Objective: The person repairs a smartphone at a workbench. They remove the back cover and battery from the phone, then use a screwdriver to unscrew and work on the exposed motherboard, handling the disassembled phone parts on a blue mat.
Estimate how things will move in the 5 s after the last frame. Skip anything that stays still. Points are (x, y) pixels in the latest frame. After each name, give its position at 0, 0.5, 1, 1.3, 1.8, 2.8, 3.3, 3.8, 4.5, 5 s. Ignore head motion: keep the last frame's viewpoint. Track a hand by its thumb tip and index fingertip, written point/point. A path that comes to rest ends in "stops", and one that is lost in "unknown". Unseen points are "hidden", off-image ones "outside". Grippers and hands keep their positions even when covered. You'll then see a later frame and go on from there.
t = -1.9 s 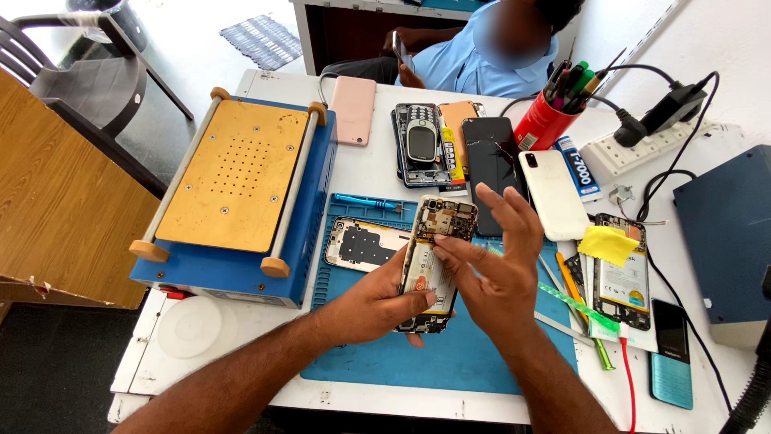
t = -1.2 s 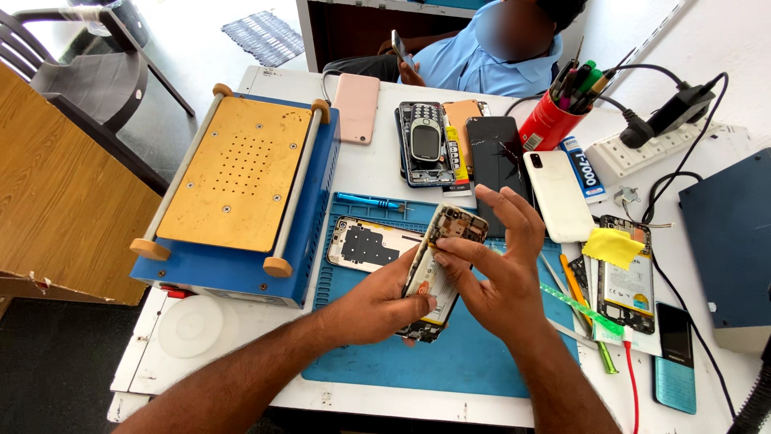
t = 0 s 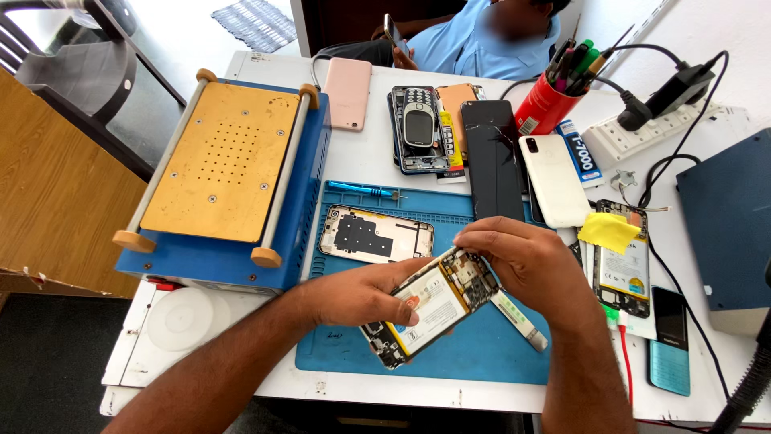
opened smartphone with exposed battery and motherboard: (428, 306) (428, 324) (414, 318) (401, 337) (407, 324) stops
green precision screwdriver: (599, 335) (599, 335) (599, 335) (599, 335) (612, 345) (539, 353) (483, 297) (479, 295) (470, 282) (490, 276)
left hand: (417, 322)/(435, 264) (417, 325)/(453, 269) (406, 314)/(436, 278) (419, 323)/(435, 304) (425, 311)/(424, 298) (407, 377)/(424, 299) (401, 385)/(430, 298) (402, 383)/(431, 296) (409, 372)/(436, 296) (415, 368)/(437, 295)
right hand: (474, 250)/(460, 241) (482, 274)/(467, 262) (584, 215)/(587, 208) (630, 296)/(631, 286) (613, 362)/(627, 362) (535, 361)/(585, 321) (483, 308)/(528, 277) (481, 309)/(524, 278) (455, 304)/(474, 270) (480, 304)/(481, 274)

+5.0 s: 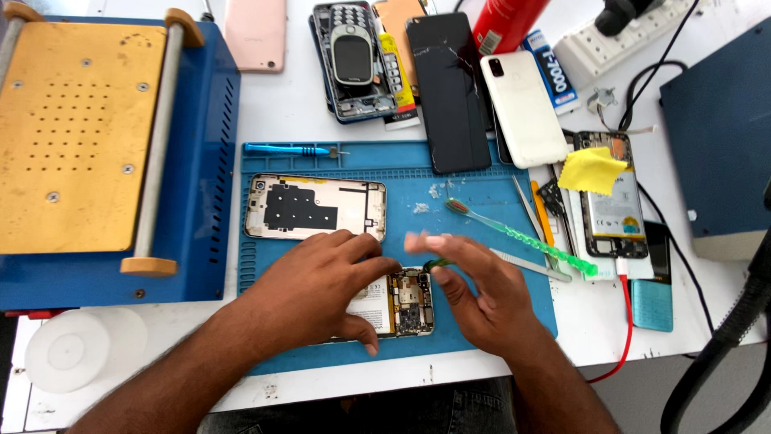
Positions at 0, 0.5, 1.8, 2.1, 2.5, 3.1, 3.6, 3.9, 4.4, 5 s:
green precision screwdriver: (438, 262) (452, 265) (446, 272) (441, 270) (442, 259) (447, 262) (444, 259) (445, 259) (462, 259) (465, 254)
left hand: (371, 362)/(393, 269) (389, 344)/(398, 270) (400, 285)/(401, 274) (401, 294)/(400, 279) (401, 290)/(401, 276) (404, 279)/(403, 272) (401, 273)/(399, 266) (403, 278)/(401, 271) (407, 280)/(409, 272) (338, 223)/(324, 205)
right hand: (438, 282)/(435, 248) (445, 271)/(440, 233) (432, 275)/(445, 230) (436, 274)/(450, 225) (435, 268)/(471, 209) (436, 269)/(466, 215) (435, 266)/(459, 215) (435, 264)/(464, 211) (447, 262)/(495, 211) (452, 254)/(503, 206)

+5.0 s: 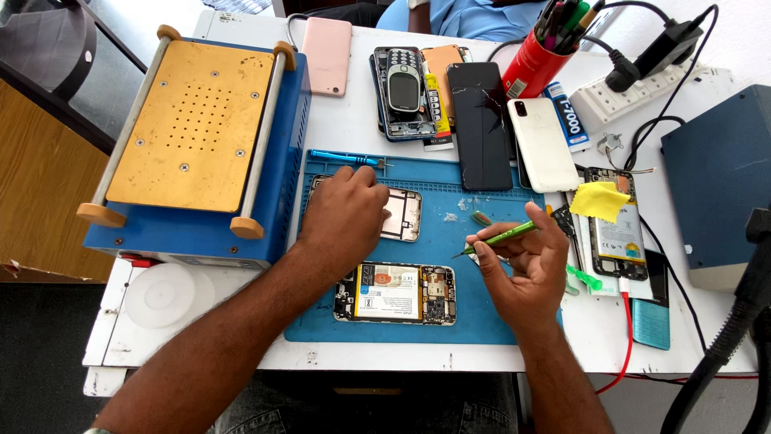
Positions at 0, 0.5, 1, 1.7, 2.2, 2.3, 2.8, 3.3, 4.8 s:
green precision screwdriver: (498, 237) (494, 239) (491, 244) (495, 244) (497, 244) (497, 244) (492, 249) (482, 256) (492, 302)
left hand: (385, 218)/(374, 202) (414, 256)/(419, 225) (421, 254)/(423, 241) (430, 273)/(430, 268) (429, 279)/(433, 271) (431, 278)/(431, 269) (416, 303)/(412, 265) (413, 317)/(418, 267) (412, 313)/(425, 269)
right hand: (481, 247)/(528, 207) (479, 248)/(525, 203) (477, 254)/(514, 213) (481, 252)/(523, 210) (482, 253)/(522, 212) (481, 252)/(521, 212) (470, 262)/(512, 212) (467, 266)/(493, 231) (469, 300)/(462, 280)

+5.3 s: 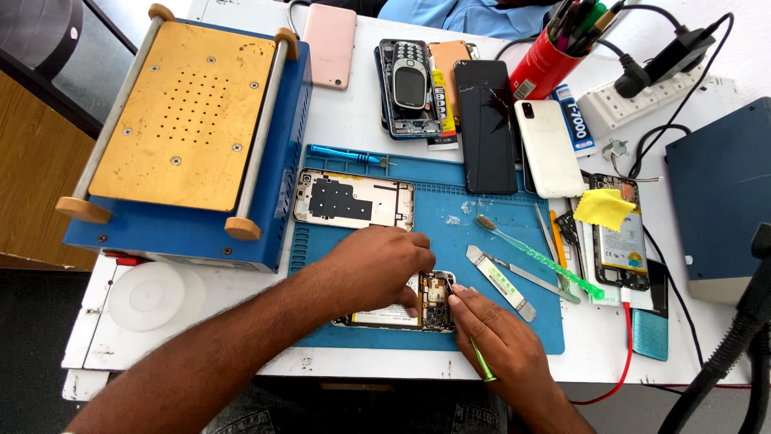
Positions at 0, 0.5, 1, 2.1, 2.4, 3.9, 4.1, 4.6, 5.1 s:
green precision screwdriver: (475, 342) (476, 343) (484, 344) (486, 339) (490, 325) (522, 310) (522, 308) (517, 308) (513, 306)
left hand: (412, 321)/(424, 275) (419, 320)/(427, 271) (443, 284)/(441, 277) (442, 281)/(431, 273) (443, 274)/(430, 265) (400, 346)/(442, 283) (403, 343)/(421, 295) (424, 315)/(428, 309) (417, 306)/(426, 311)
right hand: (456, 325)/(453, 296) (457, 323)/(453, 297) (463, 322)/(464, 295) (467, 319)/(464, 291) (470, 313)/(483, 303) (500, 317)/(574, 282) (499, 316)/(570, 282) (496, 314)/(561, 277) (493, 314)/(556, 275)

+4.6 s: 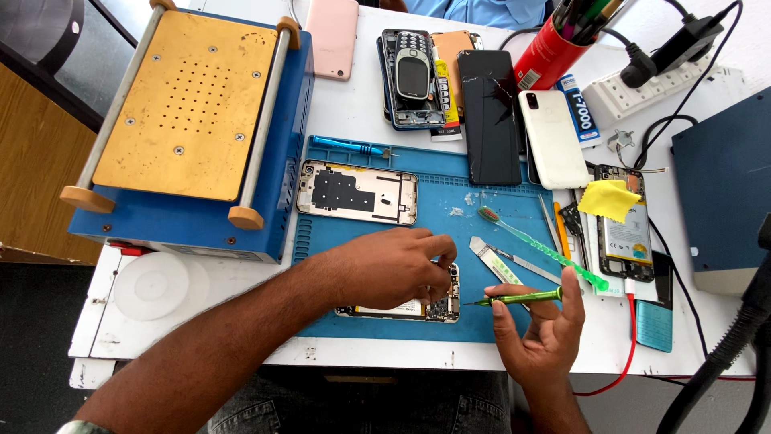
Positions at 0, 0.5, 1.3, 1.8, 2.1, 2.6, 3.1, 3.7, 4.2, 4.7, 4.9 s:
green precision screwdriver: (520, 298) (516, 296) (509, 314) (501, 315) (481, 315) (477, 314) (478, 316) (472, 320) (499, 317) (487, 316) (486, 316)
left hand: (427, 305)/(431, 300) (420, 297)/(429, 301) (398, 339)/(449, 266) (400, 339)/(452, 270) (399, 340)/(455, 273) (399, 339)/(458, 264) (411, 344)/(457, 267) (417, 354)/(441, 306) (416, 349)/(444, 306) (415, 349)/(438, 307) (415, 350)/(437, 308)
right hand: (499, 305)/(565, 267) (496, 305)/(559, 265) (481, 317)/(547, 289) (478, 318)/(536, 292) (457, 330)/(494, 301) (471, 312)/(488, 282) (468, 314)/(485, 290) (486, 318)/(499, 279) (512, 322)/(537, 290) (502, 320)/(519, 290) (497, 323)/(518, 292)

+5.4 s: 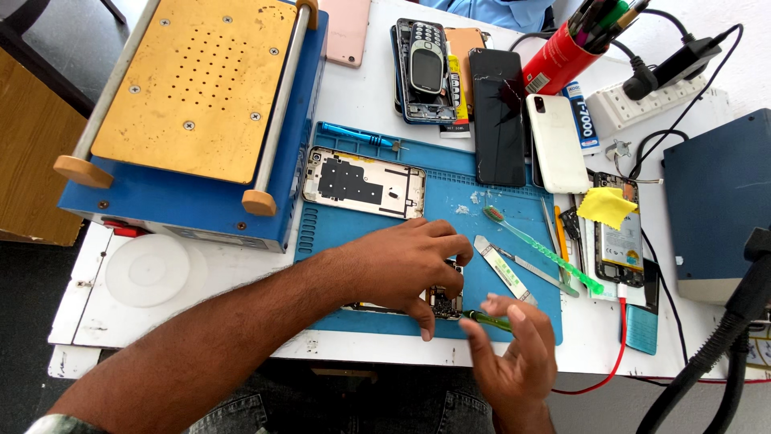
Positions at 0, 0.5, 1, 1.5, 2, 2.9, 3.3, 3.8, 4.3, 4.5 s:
green precision screwdriver: (492, 319) (522, 311) (532, 314) (531, 316) (495, 296) (486, 295) (486, 298) (475, 289) (490, 306) (491, 311)
left hand: (424, 347)/(448, 304) (438, 331)/(448, 303) (458, 321)/(457, 310) (369, 202)/(378, 188) (440, 272)/(451, 263) (429, 298)/(438, 272) (431, 297)/(439, 270) (432, 295)/(442, 269) (431, 298)/(455, 268) (447, 290)/(456, 262)
right hand: (466, 324)/(516, 305) (494, 318)/(577, 292) (500, 315)/(592, 304) (501, 317)/(590, 309) (463, 305)/(474, 292) (462, 304)/(470, 304) (455, 310)/(468, 312) (452, 307)/(472, 316) (459, 316)/(468, 306) (466, 322)/(471, 297)

